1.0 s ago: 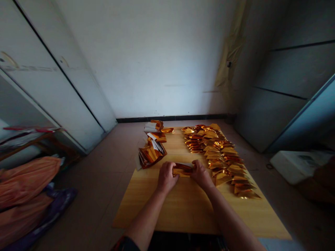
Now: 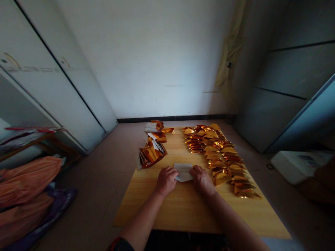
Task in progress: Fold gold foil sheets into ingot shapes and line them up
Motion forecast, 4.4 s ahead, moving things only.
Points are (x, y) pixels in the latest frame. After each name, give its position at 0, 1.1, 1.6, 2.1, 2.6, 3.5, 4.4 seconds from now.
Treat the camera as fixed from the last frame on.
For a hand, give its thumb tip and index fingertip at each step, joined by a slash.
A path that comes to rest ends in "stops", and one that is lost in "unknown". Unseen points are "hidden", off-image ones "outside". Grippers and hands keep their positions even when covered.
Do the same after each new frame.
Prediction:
left hand: (174, 178)/(179, 177) (175, 181)/(179, 180) (177, 184)/(180, 179) stops
right hand: (195, 175)/(191, 176) (190, 182)/(187, 181) (190, 181)/(187, 181) (190, 181)/(187, 181) (195, 172)/(190, 166) (188, 168)/(184, 168) (187, 175)/(186, 175)

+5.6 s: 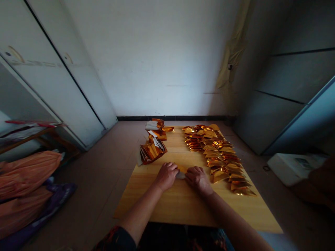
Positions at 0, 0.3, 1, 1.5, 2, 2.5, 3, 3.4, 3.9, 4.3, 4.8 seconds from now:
left hand: (176, 173)/(179, 174) (179, 179)/(180, 176) (181, 177)/(181, 176) (178, 180)/(182, 175) (179, 183)/(181, 180) (178, 184)/(183, 180) (176, 184)/(181, 178) (177, 185)/(184, 177) (178, 186)/(185, 178) (179, 180)/(181, 177) (180, 174)/(181, 176)

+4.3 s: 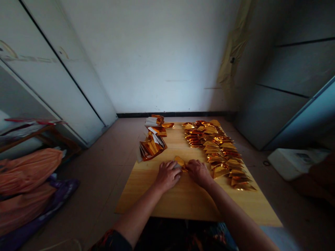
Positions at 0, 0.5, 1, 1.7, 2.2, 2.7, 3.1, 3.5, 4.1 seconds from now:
left hand: (179, 176)/(181, 172) (180, 170)/(181, 171) (181, 174)/(182, 172) (181, 169)/(181, 171) (181, 171)/(182, 172) (181, 169)/(182, 171) (180, 173)/(183, 171) stops

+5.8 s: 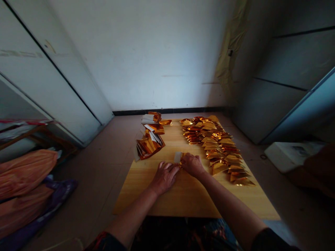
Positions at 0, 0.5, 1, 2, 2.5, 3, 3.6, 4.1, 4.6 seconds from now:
left hand: (174, 174)/(182, 169) (176, 174)/(182, 170) (176, 174)/(182, 170) (175, 168)/(177, 168) (176, 167)/(177, 169) (178, 170)/(178, 170) (178, 168)/(178, 169) (176, 174)/(181, 169) (177, 176)/(181, 172)
right hand: (183, 162)/(184, 163) (185, 163)/(184, 163) (187, 162)/(184, 164) (182, 174)/(181, 175) (185, 171)/(186, 173) (184, 172)/(185, 174) (185, 170)/(186, 171) (187, 169)/(185, 171) (187, 165)/(188, 167)

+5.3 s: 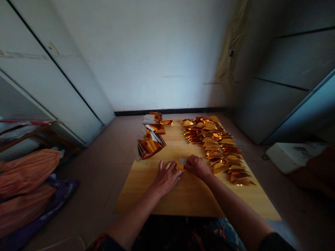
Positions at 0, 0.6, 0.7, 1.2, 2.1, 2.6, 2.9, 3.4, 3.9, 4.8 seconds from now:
left hand: (179, 177)/(183, 171) (182, 179)/(185, 170) (182, 178)/(185, 170) (182, 178)/(185, 170) (177, 169)/(178, 169) (177, 169)/(177, 169) (178, 170)/(177, 169) (179, 171)/(178, 168) (178, 171)/(180, 163) (179, 172)/(179, 167)
right hand: (187, 166)/(188, 165) (191, 165)/(187, 164) (191, 165)/(187, 164) (186, 166)/(187, 163) (184, 173)/(183, 175) (187, 172)/(185, 170) (184, 169)/(184, 171) (185, 168)/(182, 167) (182, 170)/(181, 172) (182, 172)/(180, 173)

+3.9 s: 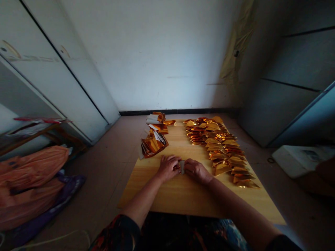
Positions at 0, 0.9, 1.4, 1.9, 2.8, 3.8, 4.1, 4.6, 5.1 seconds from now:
left hand: (180, 170)/(182, 163) (181, 172)/(181, 167) (180, 173)/(180, 166) (181, 170)/(181, 164) (181, 170)/(180, 167) (178, 169)/(180, 167) (179, 166)/(180, 167) (177, 165)/(179, 165) (175, 163)/(180, 162)
right hand: (184, 169)/(182, 172) (184, 171)/(182, 172) (183, 168)/(183, 167) (183, 167)/(183, 166) (189, 165)/(185, 166) (185, 170)/(187, 171) (185, 170)/(187, 169) (188, 166)/(188, 170) (189, 164)/(189, 166)

